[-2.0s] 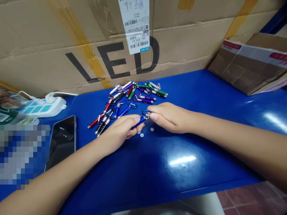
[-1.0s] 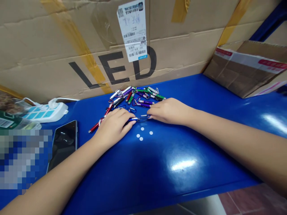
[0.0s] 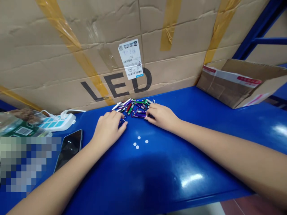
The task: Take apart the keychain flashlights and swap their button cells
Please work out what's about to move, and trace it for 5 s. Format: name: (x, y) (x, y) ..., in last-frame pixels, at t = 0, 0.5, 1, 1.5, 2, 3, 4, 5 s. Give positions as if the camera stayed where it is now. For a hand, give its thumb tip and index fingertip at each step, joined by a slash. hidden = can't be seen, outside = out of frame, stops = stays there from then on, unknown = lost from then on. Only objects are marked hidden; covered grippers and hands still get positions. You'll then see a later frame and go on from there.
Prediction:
purple keychain flashlight: (141, 115) (138, 120) (136, 120) (139, 123) (138, 125) (140, 124) (141, 119) (146, 124)
left hand: (127, 121)/(123, 119) (138, 123)/(138, 118) (140, 124)/(136, 123) (138, 122)/(137, 127) (136, 125)/(133, 130) (138, 121)/(135, 130) (137, 120)/(134, 127) (137, 124)/(135, 125)
right hand: (146, 118)/(147, 116) (143, 120)/(142, 119) (144, 119)/(146, 118) (142, 124)/(143, 124) (143, 122)/(144, 126) (142, 123)/(150, 123) (142, 121)/(147, 119) (146, 129)/(144, 126)

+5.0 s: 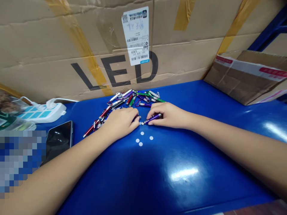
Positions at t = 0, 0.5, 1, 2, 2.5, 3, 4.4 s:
purple keychain flashlight: (153, 118) (154, 113) (154, 111) (150, 116) (150, 116) (150, 116) hidden
purple carabiner clip: hidden hidden hidden (137, 119) (135, 120) hidden (143, 111)
left hand: (139, 117)/(136, 119) (139, 117)/(137, 118) (138, 117)/(137, 117) (136, 111)/(139, 111) (137, 109)/(138, 105) (136, 109)/(137, 110) (143, 110)/(142, 107)
right hand: (150, 123)/(148, 121) (149, 116)/(149, 115) (152, 114)/(147, 111) (154, 105)/(153, 104) (154, 100)/(152, 99) (151, 108)/(147, 103) (148, 112)/(143, 110)

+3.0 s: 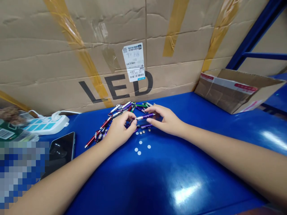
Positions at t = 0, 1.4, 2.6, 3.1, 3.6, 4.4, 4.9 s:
purple carabiner clip: hidden (141, 122) (142, 123) (142, 126) (142, 127) (147, 136) (146, 135)
left hand: (135, 120)/(136, 120) (141, 121)/(140, 117) (141, 123)/(143, 123) (144, 128)/(144, 132) (146, 129)/(139, 122) (147, 137)/(145, 125) (145, 136)/(146, 119)
right hand: (148, 118)/(145, 114) (145, 122)/(141, 120) (145, 121)/(141, 121) (145, 125)/(140, 126) (143, 124)/(139, 124) (142, 129)/(142, 132) (143, 128)/(143, 127)

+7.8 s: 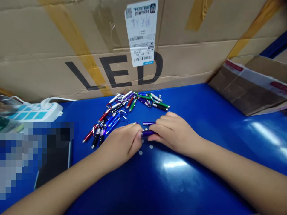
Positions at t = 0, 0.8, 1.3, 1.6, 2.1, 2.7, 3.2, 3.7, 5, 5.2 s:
purple keychain flashlight: (149, 133) (154, 135) (155, 137) (156, 137) (157, 132) (156, 133) (154, 131) (161, 134) (165, 130) (163, 134)
purple carabiner clip: hidden (136, 127) (133, 133) (133, 134) (133, 131) (137, 132) (138, 133) (141, 135) (153, 134) (152, 133)
silver flashlight end cap: hidden hidden hidden hidden hidden (145, 131) (144, 132) (145, 135) (152, 129) (151, 129)
left hand: (141, 132)/(137, 142) (138, 126)/(130, 134) (141, 133)/(134, 134) (141, 135)/(134, 134) (141, 132)/(137, 133) (146, 134)/(142, 128) (147, 137)/(148, 132) (150, 137)/(152, 121) (153, 138)/(153, 145) (156, 141)/(154, 148)
right hand: (148, 138)/(152, 133) (151, 140)/(151, 133) (156, 138)/(154, 135) (158, 137)/(155, 136) (161, 133)/(154, 133) (157, 136)/(151, 133) (156, 133)/(148, 131) (144, 138)/(142, 136) (153, 131)/(151, 139) (154, 133)/(153, 137)

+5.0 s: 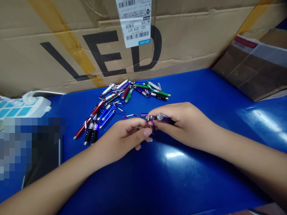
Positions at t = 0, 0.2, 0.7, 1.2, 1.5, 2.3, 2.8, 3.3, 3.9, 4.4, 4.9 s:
purple keychain flashlight: (166, 119) (163, 124) (162, 127) (165, 126) (164, 126) (161, 139) (162, 130) (162, 127) (161, 131) (167, 104) (148, 117)
purple carabiner clip: (151, 125) (150, 124) (146, 121) (146, 120) (149, 127) (152, 139) (150, 130) (139, 121) (137, 128) stops
silver flashlight end cap: (150, 119) (149, 119) (151, 120) (151, 121) (151, 122) (150, 130) (150, 128) (150, 126) (155, 128) stops
left hand: (152, 130)/(152, 137) (156, 132)/(154, 140) (148, 123)/(149, 139) (149, 115)/(136, 135) (146, 119)/(139, 137) (156, 146)/(138, 142) (148, 132)/(138, 143) (140, 122)/(131, 132) (136, 130)/(126, 129) (137, 131)/(127, 129) (135, 126)/(127, 128)
right hand: (152, 122)/(150, 130) (153, 124)/(152, 128) (159, 124)/(156, 124) (155, 127)/(155, 132) (155, 127)/(154, 132) (157, 127)/(156, 128) (153, 127)/(144, 128) (154, 129)/(154, 133) (163, 128)/(157, 128) (165, 108)/(162, 103) (151, 116)/(147, 112)

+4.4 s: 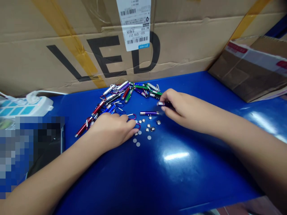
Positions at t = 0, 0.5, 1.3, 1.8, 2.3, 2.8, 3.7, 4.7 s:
purple keychain flashlight: (165, 104) (147, 117) stops
green keychain flashlight: (129, 96) (129, 96) (130, 90) (147, 101) (148, 116) (150, 126) (152, 140) (138, 137)
left hand: (137, 130)/(126, 128) (135, 125)/(127, 127) (126, 96)/(121, 95) (138, 107)/(133, 104) (145, 121)/(142, 124) (154, 135)/(146, 130) (154, 130)/(159, 152) (140, 140)/(144, 137)
right hand: (163, 108)/(160, 103) (150, 115)/(146, 112) (153, 105)/(146, 99) (157, 103)/(149, 90) (157, 111)/(167, 121) (155, 125)/(164, 130) (157, 139)/(167, 129) (155, 125)/(167, 125)

